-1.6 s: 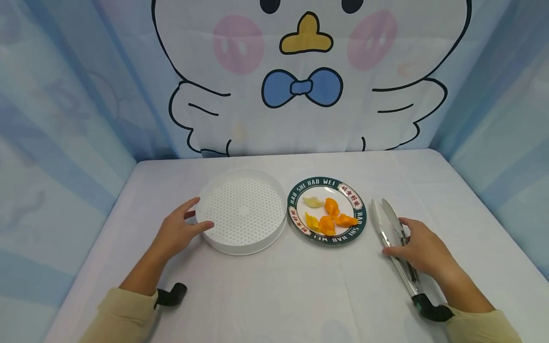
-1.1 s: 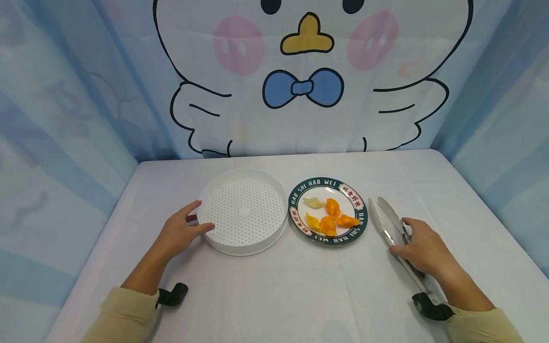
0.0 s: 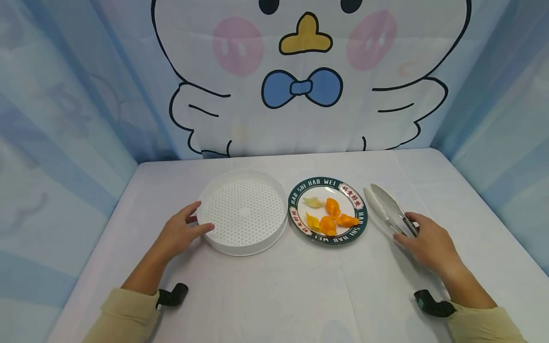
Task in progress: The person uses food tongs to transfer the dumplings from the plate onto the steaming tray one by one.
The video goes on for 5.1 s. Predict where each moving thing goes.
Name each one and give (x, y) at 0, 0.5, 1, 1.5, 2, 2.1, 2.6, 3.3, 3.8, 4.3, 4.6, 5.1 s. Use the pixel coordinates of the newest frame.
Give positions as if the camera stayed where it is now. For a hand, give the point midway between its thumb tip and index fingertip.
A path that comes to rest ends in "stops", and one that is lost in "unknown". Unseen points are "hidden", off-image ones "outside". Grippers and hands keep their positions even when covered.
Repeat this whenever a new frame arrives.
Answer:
metal food tongs: (395, 219) (391, 213) (385, 209) (376, 207) (364, 210) (360, 209) (350, 209) (347, 209) (345, 204) (332, 196) (316, 193) (293, 188)
pale cream dumpling: (313, 202) (313, 202) (313, 202) (313, 202) (313, 202) (313, 202) (313, 202) (313, 203) (311, 198) (296, 190) (280, 188) (261, 185)
right hand: (400, 225) (399, 219) (394, 216) (386, 216) (374, 217) (372, 217) (362, 215) (359, 214) (359, 211) (344, 204) (329, 200) (306, 195)

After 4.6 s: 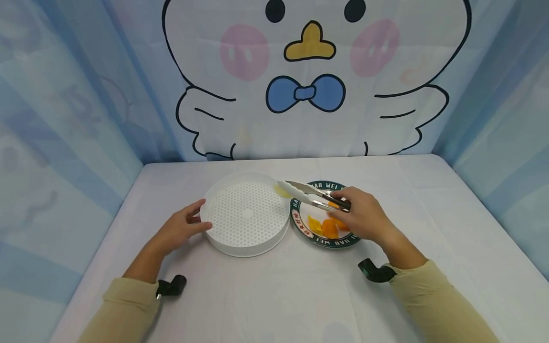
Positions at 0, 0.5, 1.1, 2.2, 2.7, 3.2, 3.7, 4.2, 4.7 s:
metal food tongs: (318, 196) (295, 190) (287, 188) (284, 188) (288, 185) (298, 187) (306, 193) (315, 201) (327, 213)
pale cream dumpling: (283, 191) (264, 187) (260, 186) (256, 190) (252, 197) stops
right hand: (331, 203) (308, 198) (300, 193) (296, 193) (301, 191) (312, 194) (321, 202) (329, 208) (340, 219)

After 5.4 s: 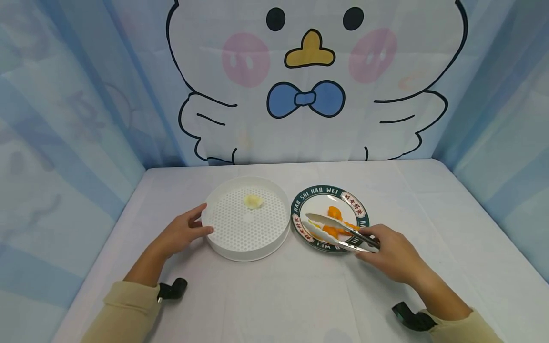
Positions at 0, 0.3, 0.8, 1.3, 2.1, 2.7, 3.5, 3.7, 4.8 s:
metal food tongs: (346, 234) (348, 237) (346, 234) (345, 226) (318, 204) (298, 194) (289, 192) (289, 192) (303, 192)
yellow dumpling: (317, 228) (315, 227) (312, 226) (310, 216) (285, 198) (270, 189) (263, 191) stops
right hand: (357, 241) (358, 245) (360, 241) (359, 234) (332, 212) (310, 201) (300, 197) (299, 198) (315, 201)

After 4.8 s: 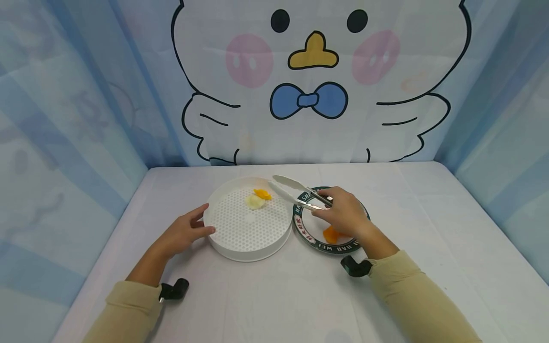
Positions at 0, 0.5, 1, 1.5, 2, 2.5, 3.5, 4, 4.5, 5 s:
metal food tongs: (305, 193) (332, 205) (356, 220) (365, 225) (368, 223) (369, 222) (362, 216) (359, 213) (346, 221) (339, 227)
orange dumpling: (336, 214) (336, 214) (336, 214) (336, 214) (341, 211) (342, 210) (331, 207) (305, 221) stops
right hand: (317, 202) (345, 213) (369, 228) (377, 235) (381, 235) (383, 234) (375, 227) (370, 224) (359, 230) (353, 233)

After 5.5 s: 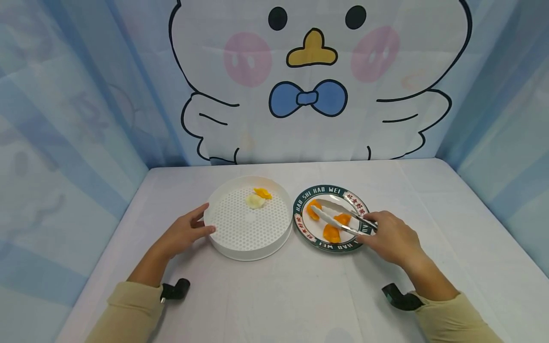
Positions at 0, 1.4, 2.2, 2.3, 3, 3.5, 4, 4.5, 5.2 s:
metal food tongs: (347, 218) (358, 214) (349, 215) (349, 215) (357, 214) (355, 213) (358, 214) (349, 208) (308, 206)
orange dumpling: (314, 211) (323, 206) (323, 206) (323, 206) (328, 206) (326, 203) (327, 204) (315, 196) (276, 199)
right hand: (361, 227) (372, 225) (362, 224) (363, 224) (371, 223) (370, 223) (369, 225) (361, 217) (321, 213)

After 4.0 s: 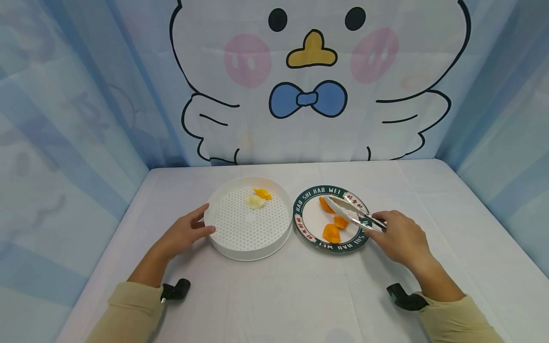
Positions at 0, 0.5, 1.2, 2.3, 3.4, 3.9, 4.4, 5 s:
metal food tongs: (358, 214) (349, 208) (308, 206) (301, 206) (347, 229) (359, 239) (362, 242) (360, 238)
orange dumpling: (327, 204) (315, 197) (276, 200) (274, 202) (274, 206) stops
right hand: (369, 225) (361, 217) (321, 213) (314, 213) (361, 236) (372, 248) (375, 252) (372, 248)

